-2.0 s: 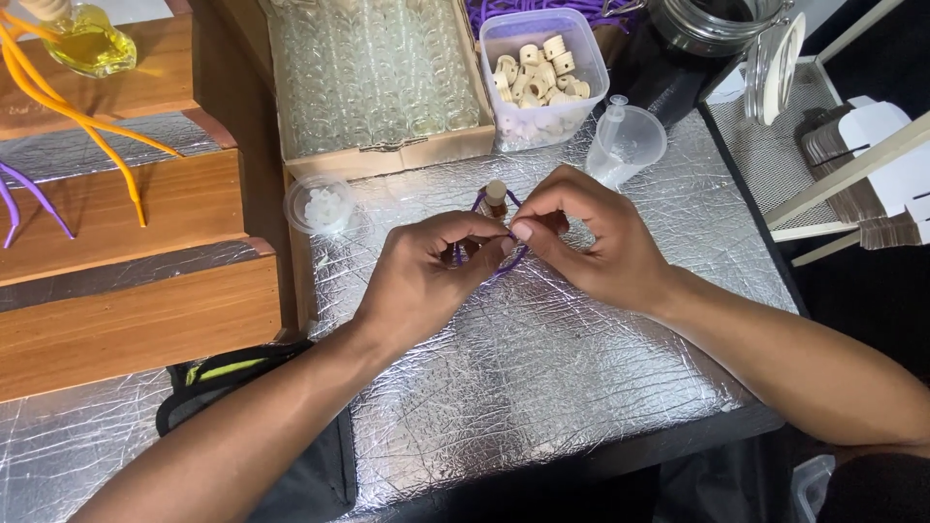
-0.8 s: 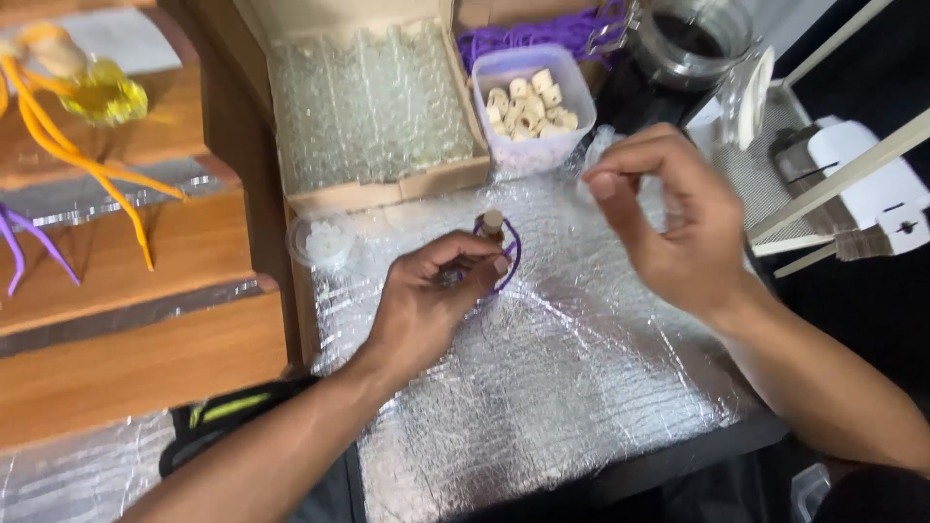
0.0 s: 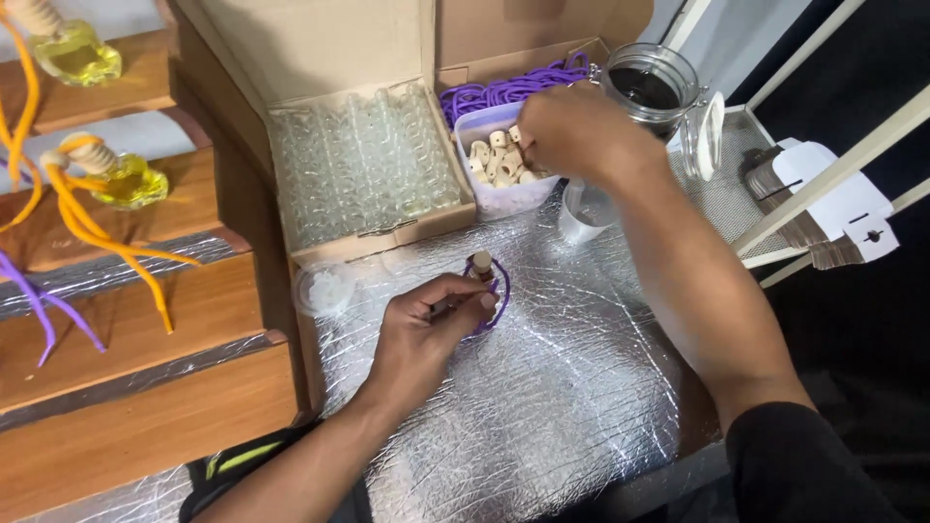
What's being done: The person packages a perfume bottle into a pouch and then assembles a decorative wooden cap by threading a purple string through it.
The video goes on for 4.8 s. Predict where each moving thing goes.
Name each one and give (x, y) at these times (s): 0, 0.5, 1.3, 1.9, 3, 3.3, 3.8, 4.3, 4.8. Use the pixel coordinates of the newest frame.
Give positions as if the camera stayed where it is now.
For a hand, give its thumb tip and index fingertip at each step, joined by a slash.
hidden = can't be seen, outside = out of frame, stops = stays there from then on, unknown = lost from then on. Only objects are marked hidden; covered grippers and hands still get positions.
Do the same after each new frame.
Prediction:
purple string: (501, 301) (502, 300) (483, 322) (482, 316) (488, 298) (490, 300) (486, 298) (488, 300) (494, 311)
small round wooden bead: hidden hidden (501, 294) (495, 294) (507, 274) (506, 281) (493, 286) (490, 292) (492, 296)
right hand: (557, 145)/(555, 153) (560, 143)/(548, 156) (520, 306)/(509, 297) (509, 302)/(498, 292) (516, 277)/(498, 268) (515, 284)/(497, 276) (503, 288)/(491, 272) (501, 295)/(492, 276) (498, 285)/(493, 284)

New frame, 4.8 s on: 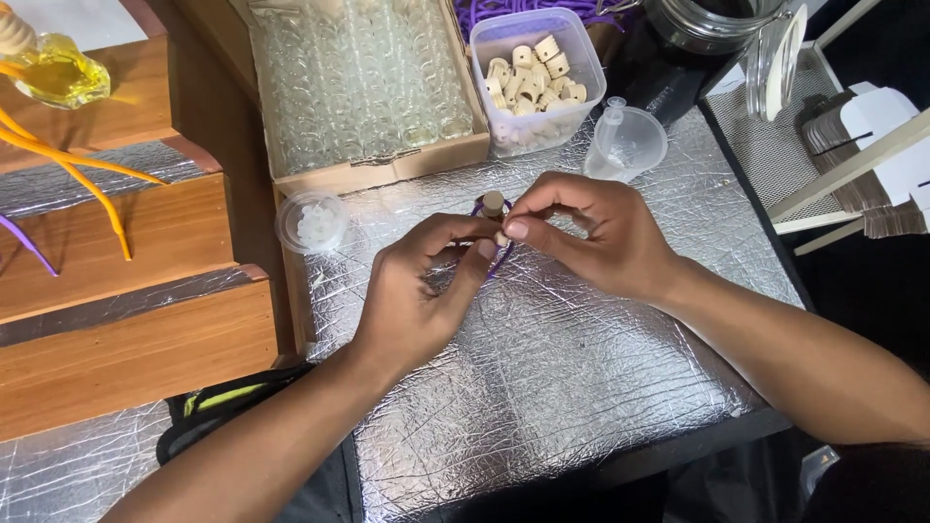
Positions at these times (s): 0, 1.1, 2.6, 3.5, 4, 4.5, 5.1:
purple string: (503, 256) (494, 251) (522, 287) (534, 296) (519, 299) (524, 306) (512, 301)
small round wooden bead: (501, 238) (481, 233) (501, 250) (497, 226) stops
left hand: (496, 245)/(503, 232) (482, 232)/(494, 299) (529, 305)/(540, 312) (529, 277)/(535, 283) (519, 265)/(533, 276) (542, 303)/(546, 320) (473, 240)/(486, 255)
right hand: (510, 226)/(504, 224) (532, 273)/(542, 283) (515, 256)/(518, 291) (504, 231)/(494, 247) (497, 230)/(488, 244) (500, 220)/(493, 240) (511, 217)/(506, 249)

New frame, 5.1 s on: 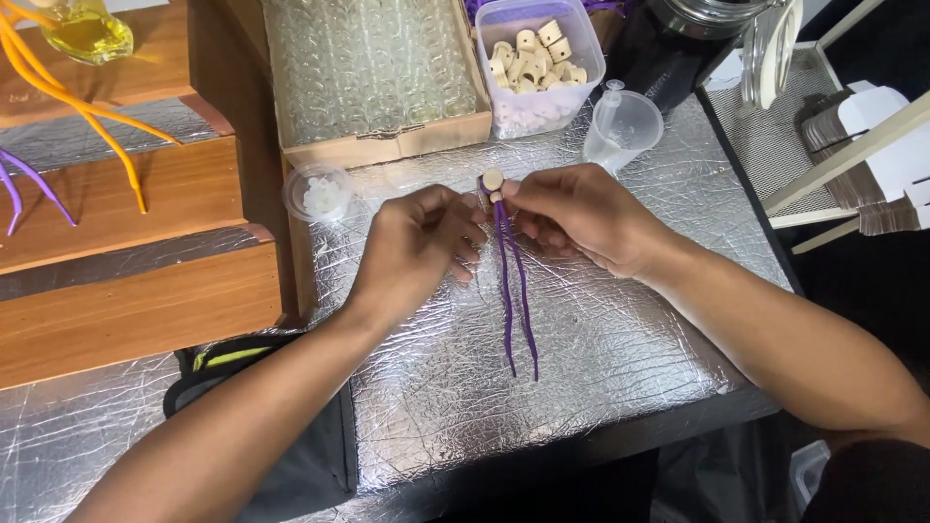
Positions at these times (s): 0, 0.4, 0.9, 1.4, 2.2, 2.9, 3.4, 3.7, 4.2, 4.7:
purple string: (510, 273) (500, 266) (497, 266) (496, 261) (486, 269) (463, 268) (447, 271) (443, 270) (440, 269) (437, 261)
left hand: (474, 211)/(486, 227) (478, 220)/(481, 226) (477, 212)/(474, 215) (467, 206)/(469, 210) (475, 210)/(484, 198) (463, 206)/(475, 208) (465, 195)/(472, 212) (470, 201)/(476, 215) (461, 199)/(474, 209) (455, 190)/(452, 180)
right hand: (512, 191)/(506, 223) (499, 206)/(500, 219) (503, 205)/(507, 206) (511, 201)/(511, 204) (500, 209)/(482, 194) (500, 219)/(490, 197) (482, 213)/(472, 189) (488, 207)/(477, 193) (495, 213)/(478, 201) (494, 215)/(477, 189)

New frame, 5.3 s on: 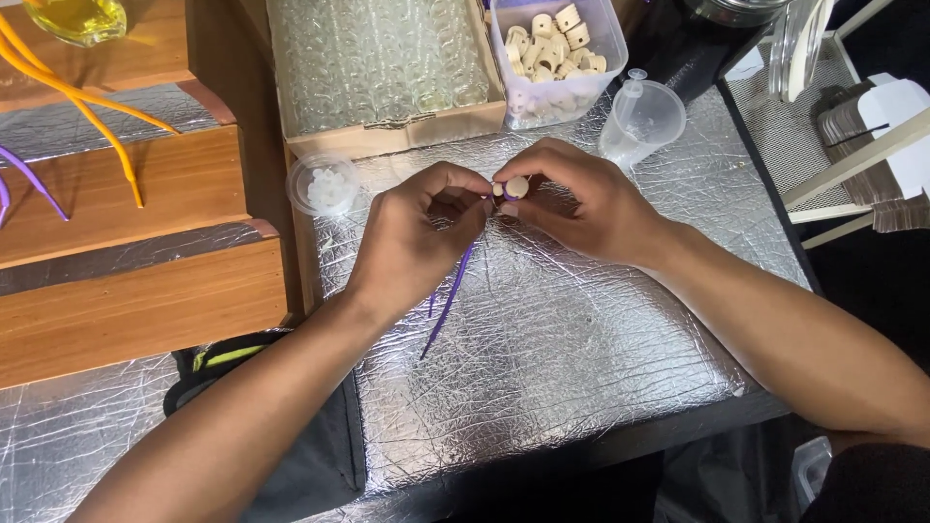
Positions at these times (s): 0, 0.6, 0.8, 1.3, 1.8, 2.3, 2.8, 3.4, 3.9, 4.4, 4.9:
small perfume bottle with wooden cap: (514, 195) (524, 193) (521, 196) (520, 198) (523, 194) (519, 191) (522, 195) (522, 194) (514, 190) (511, 156) (493, 161)
purple string: (459, 269) (455, 266) (454, 259) (455, 271) (458, 266) (457, 252) (464, 254) (442, 265) (438, 252) (430, 150) (397, 178)
small round wooden bead: (497, 189) (508, 191) (508, 195) (507, 200) (509, 194) (504, 188) (508, 190) (508, 190) (500, 190) (499, 144) (472, 148)
left hand: (496, 212)/(494, 194) (489, 216)/(504, 193) (473, 196)/(489, 172) (493, 212)/(498, 202) (480, 210)/(497, 200) (467, 197)/(483, 183) (496, 208)/(503, 199) (479, 207)/(499, 191) (485, 197)/(494, 189) (443, 166)/(448, 140) (477, 216)/(498, 206)
right hand: (509, 209)/(493, 182) (508, 204)/(496, 193) (509, 211)/(493, 192) (506, 220)/(493, 197) (508, 212)/(492, 198) (509, 208)/(497, 191) (510, 202)/(499, 190) (512, 204)/(497, 189) (505, 215)/(506, 189) (517, 180)/(515, 157) (516, 178)/(503, 148)

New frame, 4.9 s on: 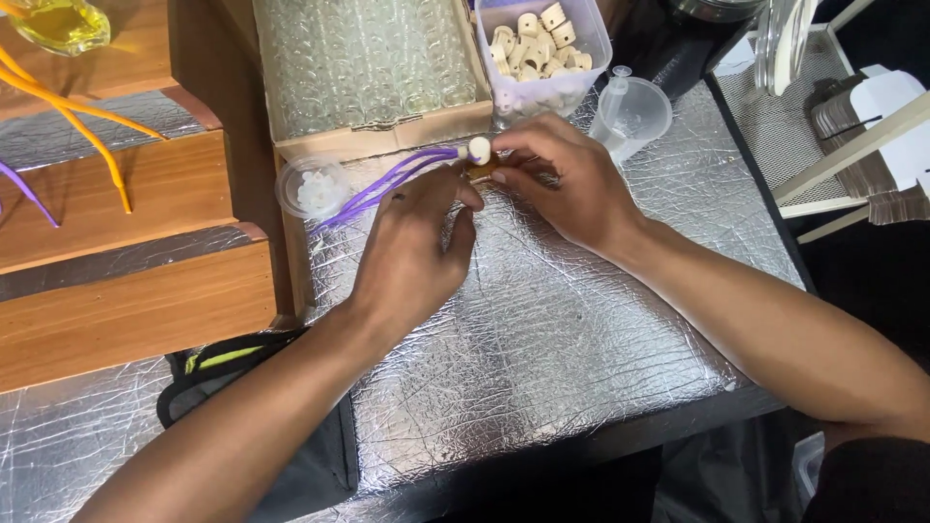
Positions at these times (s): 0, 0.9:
left hand: (464, 214)/(484, 204) (462, 215)/(465, 199)

